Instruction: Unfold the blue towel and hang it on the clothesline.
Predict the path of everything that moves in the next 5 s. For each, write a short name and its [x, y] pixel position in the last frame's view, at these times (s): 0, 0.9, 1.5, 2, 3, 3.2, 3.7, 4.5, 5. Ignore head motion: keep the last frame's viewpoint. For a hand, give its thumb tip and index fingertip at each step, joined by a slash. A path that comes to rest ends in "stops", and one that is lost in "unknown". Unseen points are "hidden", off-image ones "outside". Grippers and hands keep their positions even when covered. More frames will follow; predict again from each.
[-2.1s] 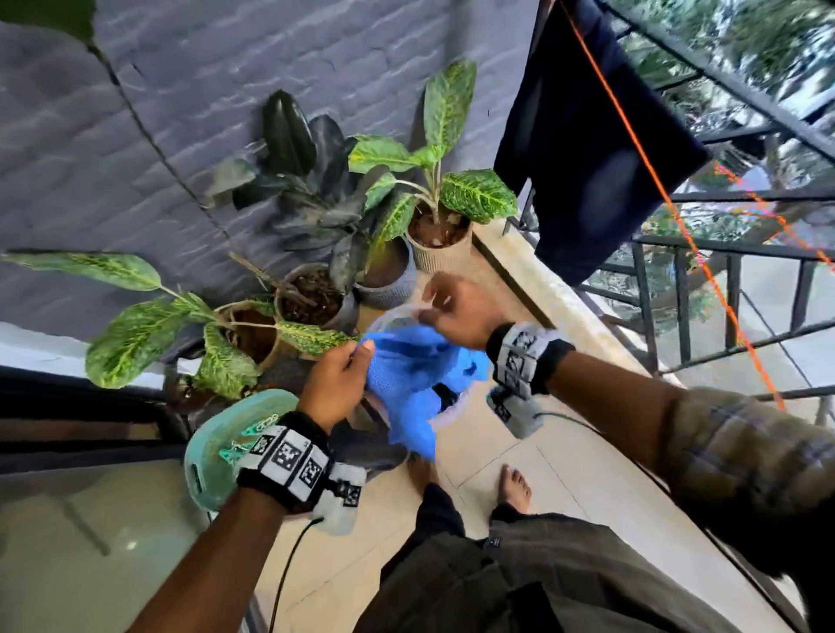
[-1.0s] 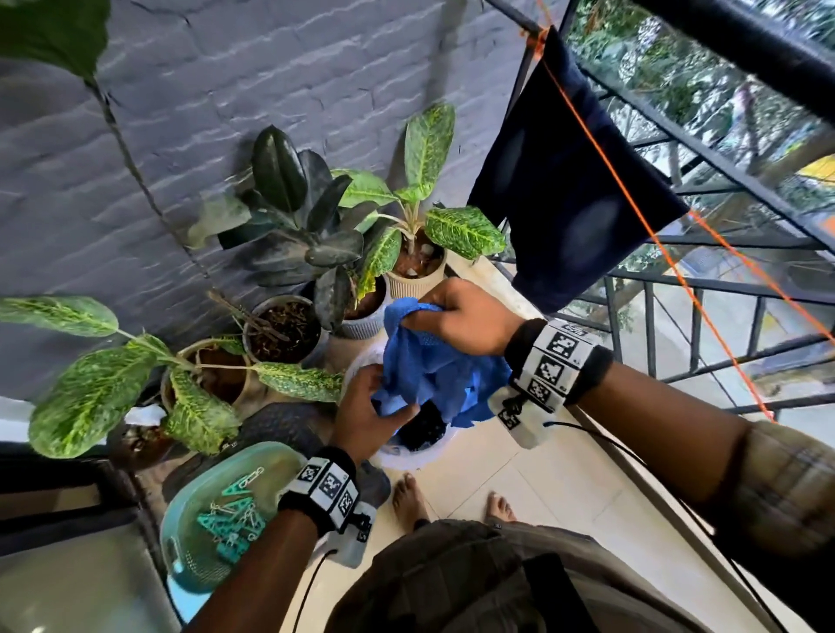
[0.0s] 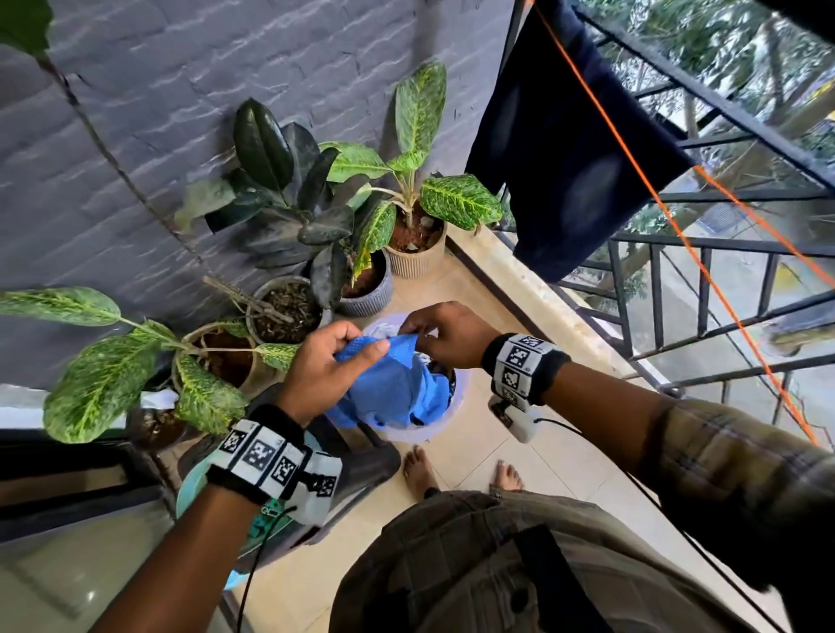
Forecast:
blue towel: [391, 384] [410, 389] [412, 390] [417, 377] [449, 323] [472, 309] [460, 357] [556, 400] [656, 438]
left hand: [383, 344]/[363, 358] [376, 347]/[366, 358] [373, 396]/[357, 379] [352, 362]/[348, 375] [341, 320]/[331, 324] [364, 286]/[349, 301] [485, 303]/[495, 321] [517, 346]/[525, 327] [646, 453]/[619, 333]
right hand: [417, 340]/[403, 338] [425, 376]/[418, 362] [432, 357]/[434, 347] [440, 331]/[470, 332] [557, 266]/[569, 255] [577, 255]/[601, 259] [446, 353]/[462, 310] [599, 373]/[565, 340] [693, 387]/[661, 369]

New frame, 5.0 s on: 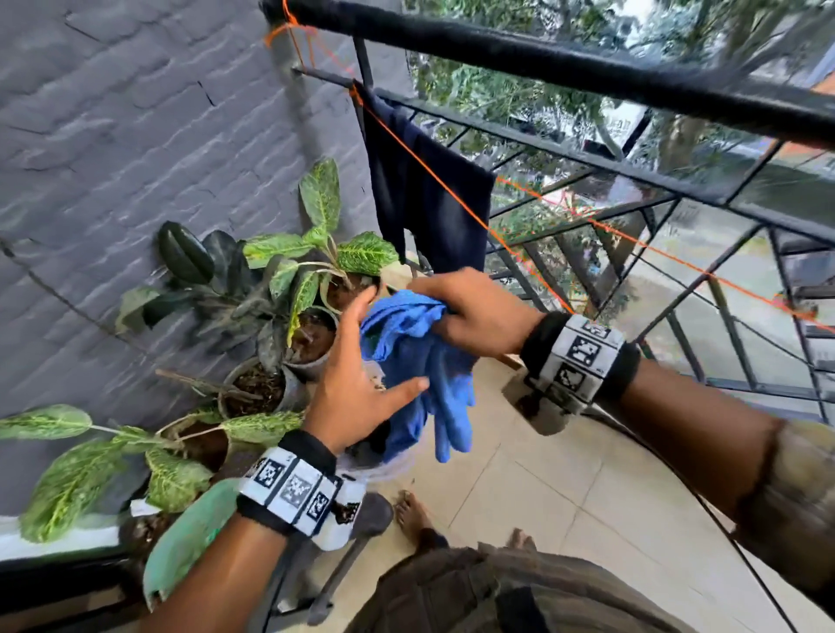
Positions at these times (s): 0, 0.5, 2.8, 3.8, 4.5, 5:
blue towel: [420, 365] [439, 279] hidden outside [785, 351] [790, 356]
left hand: [425, 381]/[377, 299] [488, 413]/[479, 387] unknown
right hand: [430, 320]/[408, 315] [424, 190]/[401, 153] unknown

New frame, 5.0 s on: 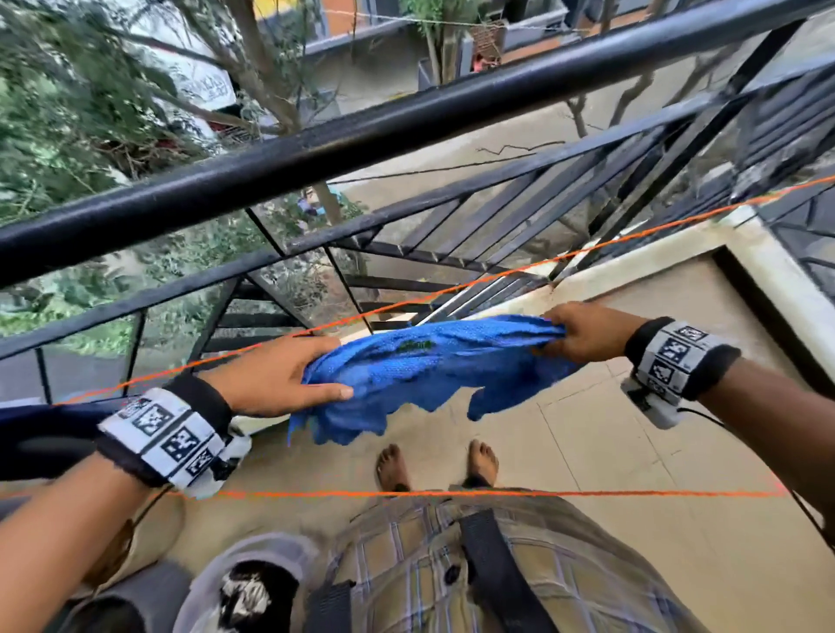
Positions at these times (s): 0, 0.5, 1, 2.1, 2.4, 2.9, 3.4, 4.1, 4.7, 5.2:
blue towel: [431, 365] [583, 285] [456, 331] [500, 299] [548, 280] [529, 310] [534, 309] [533, 316] [525, 328] [565, 334]
left hand: [354, 388]/[348, 379] [444, 331]/[435, 326] [338, 336]/[332, 338] [404, 317]/[403, 299] [403, 331]/[411, 316] [409, 337]/[413, 325] [409, 338]/[411, 330] [408, 343]/[410, 335] [412, 340]/[402, 352] [360, 369]/[371, 376]
right hand: [530, 355]/[556, 349] [712, 145]/[691, 142] [426, 267]/[429, 263] [623, 269]/[620, 280] [713, 183]/[714, 168] [613, 324]/[628, 310] [713, 259]/[696, 271] [706, 258]/[715, 263] [666, 279]/[660, 294] [791, 185]/[831, 202]

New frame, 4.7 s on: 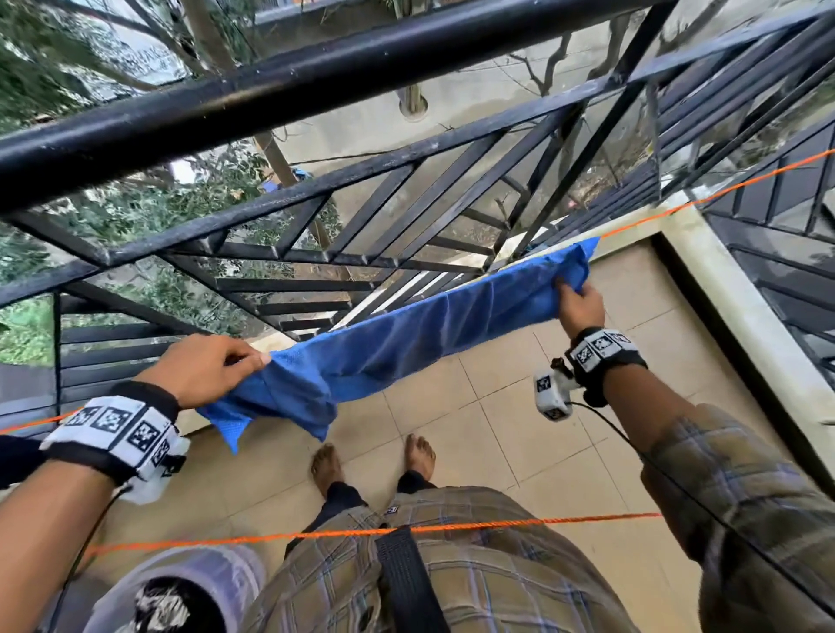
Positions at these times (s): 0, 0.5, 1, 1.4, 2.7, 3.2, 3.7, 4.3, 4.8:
blue towel: [404, 337] [432, 347] [378, 345] [365, 340] [377, 318] [355, 314] [368, 325] [358, 317] [354, 326]
left hand: [266, 358]/[260, 370] [219, 389]/[232, 396] [168, 382]/[185, 371] [146, 344]/[158, 336] [149, 353]/[144, 362] unknown
right hand: [558, 280]/[556, 295] [660, 185]/[699, 204] [593, 212]/[603, 217] [538, 257]/[542, 268] [583, 213]/[587, 232] [640, 194]/[641, 216] [606, 218]/[612, 233] [632, 183]/[642, 188] [601, 215]/[618, 226]

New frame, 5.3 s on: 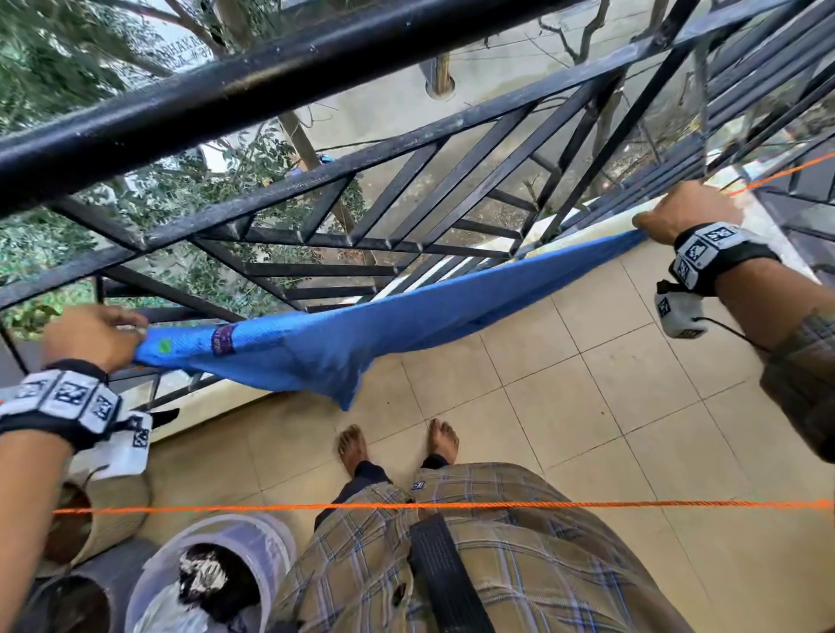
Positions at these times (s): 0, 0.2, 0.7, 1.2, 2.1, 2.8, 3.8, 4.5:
blue towel: [385, 324] [394, 323] [390, 301] [361, 316] [179, 366] [239, 359] [313, 281] [313, 281]
left hand: [237, 333]/[220, 321] [159, 347]/[153, 351] [180, 362]/[181, 329] [144, 360]/[148, 353] outside [44, 401]/[68, 387] outside outside
right hand: [639, 219]/[670, 222] [638, 223]/[665, 223] [596, 205]/[600, 198] [483, 254]/[481, 254] [340, 299]/[328, 279] [471, 273]/[458, 270] [88, 318]/[87, 306] outside

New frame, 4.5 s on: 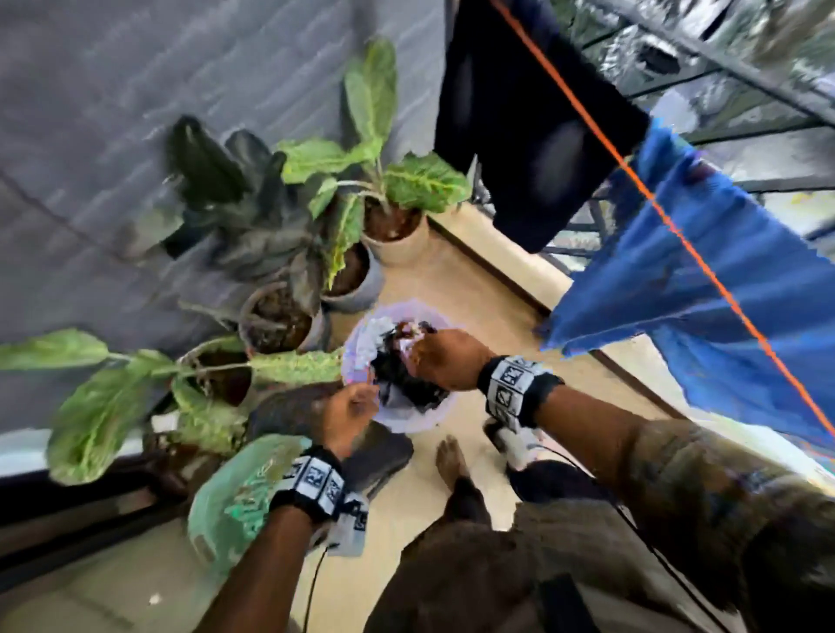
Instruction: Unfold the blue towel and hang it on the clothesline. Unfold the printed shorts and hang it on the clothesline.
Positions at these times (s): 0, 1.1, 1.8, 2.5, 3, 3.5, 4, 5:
printed shorts: [408, 339] [402, 339] [409, 358] [383, 332] [377, 350] [355, 327] [350, 321] [244, 170]
left hand: [367, 407]/[378, 397] [374, 400]/[351, 394] [380, 383]/[365, 378] [360, 327]/[367, 321] [317, 344]/[330, 327] [290, 325]/[263, 327] [240, 315]/[250, 293] outside
right hand: [415, 366]/[418, 368] [403, 355]/[398, 336] [420, 376]/[407, 371] [409, 347]/[390, 323] [389, 312]/[379, 308] [326, 249]/[294, 243] [375, 255]/[355, 211] outside

